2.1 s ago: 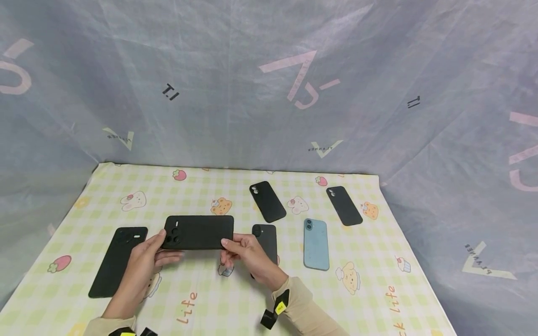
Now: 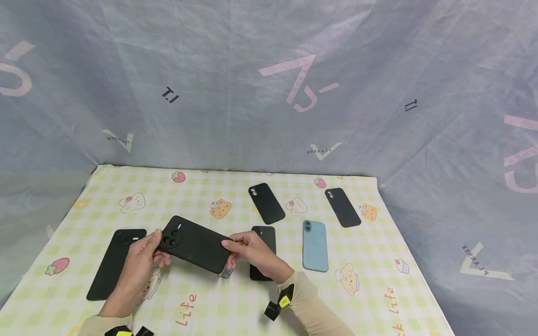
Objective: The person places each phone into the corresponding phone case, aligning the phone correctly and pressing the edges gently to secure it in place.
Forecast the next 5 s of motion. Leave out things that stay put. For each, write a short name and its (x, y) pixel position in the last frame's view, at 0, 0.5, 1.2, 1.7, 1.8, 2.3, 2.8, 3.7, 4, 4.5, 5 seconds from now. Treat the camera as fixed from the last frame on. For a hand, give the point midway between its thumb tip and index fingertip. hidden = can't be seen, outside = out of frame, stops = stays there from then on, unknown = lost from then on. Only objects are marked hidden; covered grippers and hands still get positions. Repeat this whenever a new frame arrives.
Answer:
left hand: (165, 239) (164, 239) (163, 241) (161, 241) (161, 240) (164, 235) (166, 234) (187, 240) (186, 238) (184, 236) (182, 234)
right hand: (227, 252) (224, 252) (222, 252) (221, 252) (221, 253) (223, 252) (222, 252) (218, 248) (215, 252) (214, 257) (227, 246)

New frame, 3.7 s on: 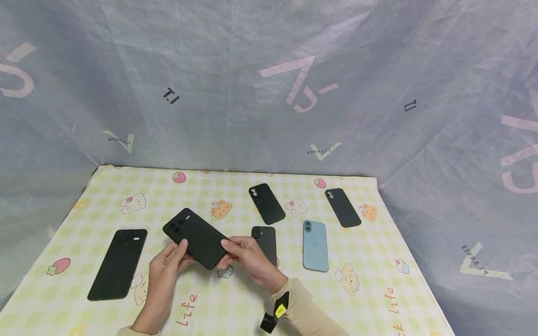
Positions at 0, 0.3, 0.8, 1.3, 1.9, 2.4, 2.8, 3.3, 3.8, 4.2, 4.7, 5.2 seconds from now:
large phone in black case: (197, 238) (194, 239) (194, 237) (193, 243) (190, 248) (189, 251) stops
right hand: (219, 248) (215, 252) (215, 257) (227, 246) (257, 220) (273, 203) (276, 199) (272, 205) (269, 207) (269, 205) (270, 203) (274, 199)

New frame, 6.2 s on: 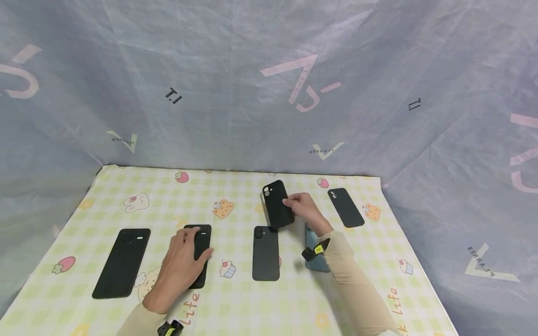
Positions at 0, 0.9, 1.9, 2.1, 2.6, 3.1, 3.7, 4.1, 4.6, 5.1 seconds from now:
small black phone case: (278, 204) (288, 217) (292, 223) stops
left hand: (205, 239) (254, 230) (263, 242) (264, 241) (263, 243) (263, 240) (260, 241) (259, 247) (257, 245) (256, 237)
right hand: (286, 204) (295, 215) (301, 221) (300, 221) (301, 220) (303, 219) (305, 219) stops

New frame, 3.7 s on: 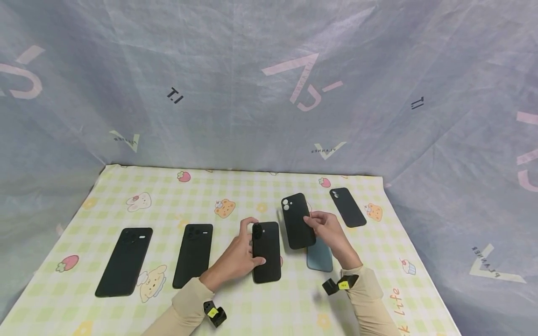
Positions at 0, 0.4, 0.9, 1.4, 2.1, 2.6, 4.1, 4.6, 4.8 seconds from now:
small black phone case: (298, 220) (298, 221) (298, 222) (298, 224) (284, 229) (272, 236) (265, 240) stops
small dark gray phone: (266, 252) (264, 252) (264, 253) (262, 253) (260, 242) (254, 245) (263, 242) stops
left hand: (262, 240) (261, 246) (258, 245) (257, 237) (253, 223) (251, 219) (253, 219) (258, 226) (257, 228)
right hand: (306, 219) (305, 220) (306, 221) (306, 223) (291, 229) (279, 235) (273, 238) stops

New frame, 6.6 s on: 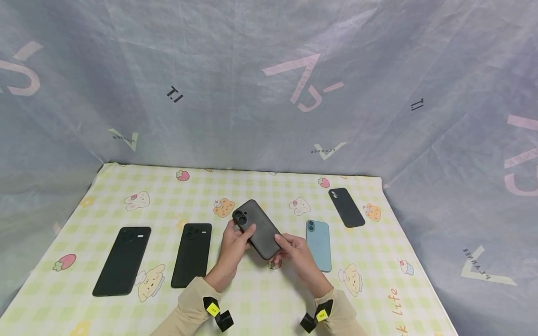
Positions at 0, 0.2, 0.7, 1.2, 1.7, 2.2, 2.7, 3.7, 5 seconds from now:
small black phone case: (259, 230) (260, 232) (265, 237) (263, 250) (263, 250) (263, 250) (264, 250) (265, 246) (262, 239)
small dark gray phone: (259, 231) (260, 233) (265, 238) (263, 251) (263, 251) (263, 251) (264, 250) (265, 247) (262, 240)
left hand: (250, 220) (250, 222) (247, 222) (248, 227) (248, 230) (248, 230) (249, 232) (250, 227) (245, 224)
right hand: (272, 242) (275, 243) (281, 244) (285, 251) (284, 251) (282, 250) (284, 250) (283, 244) (281, 251)

